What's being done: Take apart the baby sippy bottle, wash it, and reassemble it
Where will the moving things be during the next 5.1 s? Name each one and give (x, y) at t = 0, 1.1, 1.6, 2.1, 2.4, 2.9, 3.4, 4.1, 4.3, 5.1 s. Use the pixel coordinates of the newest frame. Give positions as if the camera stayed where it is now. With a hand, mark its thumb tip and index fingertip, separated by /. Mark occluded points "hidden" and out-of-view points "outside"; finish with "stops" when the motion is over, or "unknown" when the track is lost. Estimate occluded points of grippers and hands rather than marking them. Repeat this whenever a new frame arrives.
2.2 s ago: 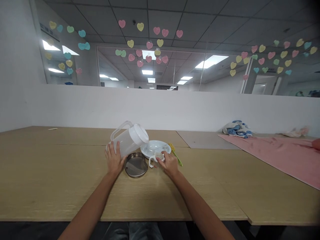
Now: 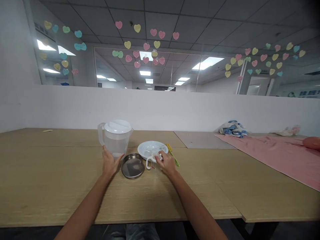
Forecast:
yellow sponge brush with green handle: (173, 155) (171, 151) (176, 150) (175, 146) (169, 145) (163, 143) (164, 145) (165, 145) (165, 145) (161, 144)
clear straw with white weight and disc: hidden hidden hidden hidden (163, 144) (160, 132) (155, 134) (139, 163) (138, 168) (140, 171)
right hand: (156, 155)/(158, 154) (173, 158)/(171, 155) (177, 157)/(176, 152) (177, 156)/(177, 150) (173, 154)/(171, 151) (168, 155)/(166, 151) stops

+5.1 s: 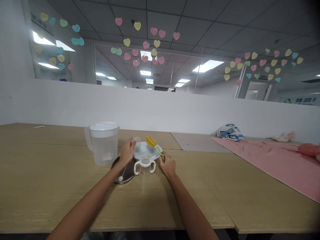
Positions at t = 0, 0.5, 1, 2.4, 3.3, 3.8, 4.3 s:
yellow sponge brush with green handle: (155, 146) (147, 154) (146, 152) (158, 148) (154, 151) (155, 149) (157, 147)
clear dome bottle cap: (135, 142) (133, 148) (135, 149) (121, 162) stops
left hand: (135, 142)/(135, 140) (131, 149)/(130, 145) (134, 151)/(133, 148) (147, 156)/(150, 154) (128, 157)/(127, 157) (125, 155)/(128, 156) unknown
right hand: (162, 157)/(160, 154) (158, 161)/(157, 161) (157, 158)/(155, 154) (167, 153)/(166, 153) (165, 154)/(163, 154) (165, 154)/(164, 154) (168, 153)/(166, 153)

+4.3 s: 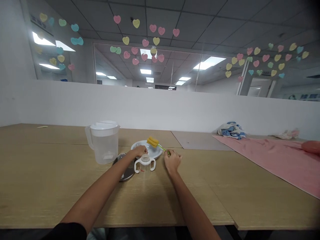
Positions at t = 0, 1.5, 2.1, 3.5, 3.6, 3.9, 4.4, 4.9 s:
clear baby bottle with white handles: (145, 164) (145, 164) (147, 164) (135, 137) (141, 140) (155, 155) (157, 164) (154, 164)
yellow sponge brush with green handle: (158, 145) (154, 148) (154, 146) (163, 143) (172, 140) (167, 155) (165, 155) (166, 160)
clear straw with white weight and disc: (120, 173) (120, 173) (120, 173) (120, 173) (120, 173) (120, 173) (120, 173) (124, 160)
right hand: (168, 151)/(166, 151) (166, 152)/(164, 154) (167, 151)/(165, 153) (175, 150)/(173, 153) (180, 151)/(177, 154) (172, 157)/(171, 160) (164, 160)/(167, 161) (173, 149)/(171, 145)

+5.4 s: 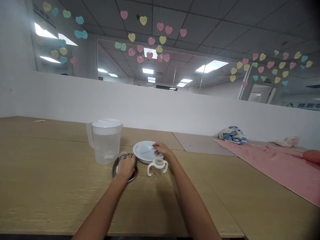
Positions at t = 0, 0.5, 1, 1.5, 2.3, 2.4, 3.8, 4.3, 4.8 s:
clear straw with white weight and disc: (132, 156) (134, 149) (142, 138) (142, 149) (142, 151) stops
thin wire straw brush: (147, 151) (150, 152) (165, 124) (155, 132) (149, 133) (149, 135) (144, 146) (143, 142) (140, 146)
left hand: (130, 163)/(134, 160) (132, 152)/(134, 152) (141, 141)/(138, 141) (144, 150)/(140, 148) (144, 152)/(141, 151) stops
right hand: (156, 148)/(152, 146) (157, 152)/(152, 150) (166, 126)/(160, 116) (156, 135)/(148, 122) (152, 135)/(144, 131) (151, 137)/(143, 134) (147, 147)/(148, 150) (149, 133)/(150, 142) (143, 138)/(146, 151)

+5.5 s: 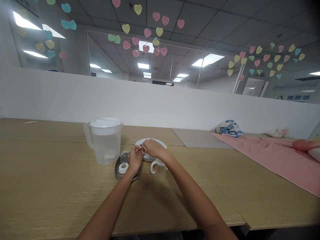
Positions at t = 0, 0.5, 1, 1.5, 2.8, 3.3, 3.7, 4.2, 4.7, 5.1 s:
clear straw with white weight and disc: (142, 150) (144, 150) (146, 150) (149, 148) (147, 144) (150, 154) (157, 142) (160, 147) (163, 161) (162, 162)
white screw collar with nipple: (123, 167) (123, 167) (123, 167) (123, 167) (123, 167) (123, 167) (123, 167) (125, 168) (127, 169) (132, 155)
thin wire straw brush: hidden hidden hidden (157, 144) (143, 146) (142, 153) (148, 152) stops
left hand: (145, 152)/(140, 150) (148, 152)/(144, 148) (149, 151)/(146, 148) (150, 152)/(147, 149) (143, 148)/(139, 144) (134, 147)/(132, 144) (133, 147)/(132, 144) (132, 150)/(134, 148) (126, 165)/(130, 163) (131, 156)/(133, 154)
right hand: (144, 148)/(146, 153) (143, 143)/(146, 148) (146, 137)/(149, 143) (149, 129)/(153, 139) (152, 147)/(148, 147) (153, 155)/(150, 156) (153, 130)/(152, 132) (159, 153)/(157, 149) (158, 154)/(152, 147) (147, 149)/(145, 143)

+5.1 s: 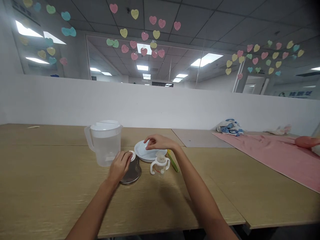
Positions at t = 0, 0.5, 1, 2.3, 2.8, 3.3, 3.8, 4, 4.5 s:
clear baby bottle with white handles: (160, 165) (160, 165) (160, 165) (160, 165) (158, 165) (154, 166) (153, 165) stops
white screw collar with nipple: (131, 156) (138, 154) (137, 154) (158, 138) (158, 155) (156, 157) (154, 158) stops
left hand: (130, 158)/(133, 156) (134, 159)/(136, 155) (134, 159)/(133, 158) (149, 166)/(149, 155) (157, 167)/(153, 154) (155, 169)/(152, 157) (159, 169)/(149, 160) (158, 169)/(147, 160) (156, 165)/(147, 154)
right hand: (146, 150)/(144, 144) (137, 162)/(136, 156) (137, 159)/(135, 156) (152, 139)/(156, 138) (154, 155)/(154, 151) (157, 155)/(151, 150) (151, 155)/(149, 150) (146, 152)/(150, 154) (152, 152)/(147, 148)

